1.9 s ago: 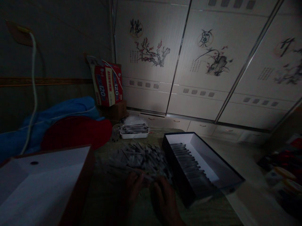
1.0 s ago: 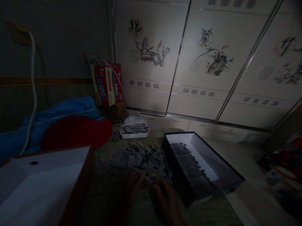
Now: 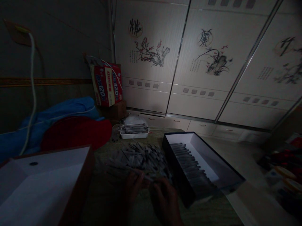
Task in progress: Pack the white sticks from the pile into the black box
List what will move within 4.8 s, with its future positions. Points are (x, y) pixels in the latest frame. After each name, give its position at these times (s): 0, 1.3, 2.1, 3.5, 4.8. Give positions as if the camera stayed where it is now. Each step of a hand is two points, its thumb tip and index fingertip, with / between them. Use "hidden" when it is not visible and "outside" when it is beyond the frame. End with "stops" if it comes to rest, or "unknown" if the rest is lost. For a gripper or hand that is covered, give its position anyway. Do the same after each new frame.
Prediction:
right hand: (155, 186)/(153, 184) (154, 189)/(154, 185) (153, 195)/(155, 190) unknown

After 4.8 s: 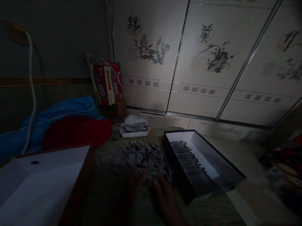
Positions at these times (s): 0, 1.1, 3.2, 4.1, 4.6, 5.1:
white translucent stick: (145, 174) (149, 170) (177, 155) (176, 139) hidden hidden
left hand: (146, 174)/(147, 175) (141, 164)/(141, 159) (138, 170)/(139, 165) (144, 175)/(147, 173) (145, 174)/(148, 173) (139, 172)/(142, 170)
right hand: (155, 183)/(151, 184) (159, 185)/(156, 180) (182, 167)/(177, 165) (176, 141)/(176, 137) (189, 139)/(186, 136) unknown

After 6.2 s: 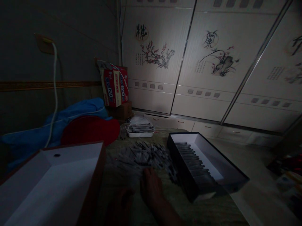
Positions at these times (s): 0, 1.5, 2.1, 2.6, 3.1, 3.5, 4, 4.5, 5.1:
thin dark pen refill: hidden hidden hidden hidden hidden (158, 169) (159, 177) (153, 177) hidden
left hand: (130, 197)/(131, 194) (141, 170)/(141, 173) (143, 171)/(142, 174) (142, 170)/(141, 174) (141, 171)/(141, 175) (135, 166)/(136, 169) (136, 167)/(134, 169) (142, 170)/(141, 172) (139, 170)/(137, 171)
right hand: (146, 179)/(143, 176) (153, 152)/(149, 150) (164, 167)/(162, 165) (155, 158)/(153, 157) unknown

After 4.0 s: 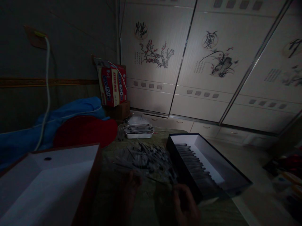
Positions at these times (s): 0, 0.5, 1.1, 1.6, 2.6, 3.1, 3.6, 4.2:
white translucent stick: (130, 173) (132, 174) (132, 174) (133, 174) (141, 176) (142, 176) (144, 178) (144, 178)
thin dark pen refill: (160, 182) (153, 182) hidden hidden hidden hidden hidden hidden
left hand: (134, 171)/(132, 174) (141, 174)/(141, 176) (138, 175)/(135, 175) (140, 174)/(137, 175) (143, 175)/(143, 177) (145, 175)/(144, 178) stops
right hand: (176, 190)/(174, 189) (167, 190)/(163, 189) (158, 176)/(153, 176) (155, 174)/(154, 175) (156, 186)/(155, 184) (155, 184)/(154, 184) (157, 185)/(154, 189) (155, 188)/(152, 188)

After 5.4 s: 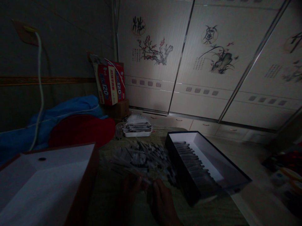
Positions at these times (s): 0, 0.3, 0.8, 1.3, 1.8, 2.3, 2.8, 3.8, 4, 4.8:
white translucent stick: (141, 178) (142, 178) (145, 178) (154, 171) (154, 171) (149, 174) (148, 178) (149, 179) (147, 179) (147, 176)
left hand: (143, 175)/(142, 179) (142, 176)/(142, 179) (147, 183)/(147, 179) (144, 178)/(150, 173) (146, 176)/(150, 175) (141, 167)/(141, 166) (139, 165)/(141, 164) (142, 167)/(143, 166) (143, 168)/(145, 168) (142, 167)/(147, 170)
right hand: (150, 192)/(151, 187) (151, 192)/(149, 189) (151, 190)/(150, 176) (167, 180)/(164, 173) (166, 179)/(163, 173) (157, 184)/(153, 181) (154, 187)/(150, 189) (152, 187)/(150, 192) (150, 189)/(149, 194) unknown

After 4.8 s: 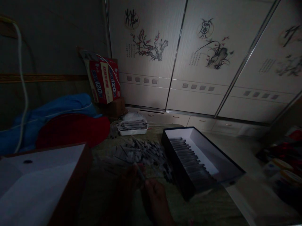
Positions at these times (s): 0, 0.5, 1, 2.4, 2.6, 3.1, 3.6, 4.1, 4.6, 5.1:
white translucent stick: (141, 175) (188, 140) (176, 137) hidden hidden hidden hidden hidden hidden hidden
white translucent stick: hidden hidden hidden hidden (136, 167) (123, 168) (123, 167) (124, 167) stops
left hand: (136, 166)/(142, 169) (138, 171)/(141, 167) (139, 174)/(142, 170) (133, 169)/(137, 169) (138, 169)/(140, 166) (126, 167)/(131, 173) (128, 167)/(131, 173) (131, 166)/(133, 173) unknown

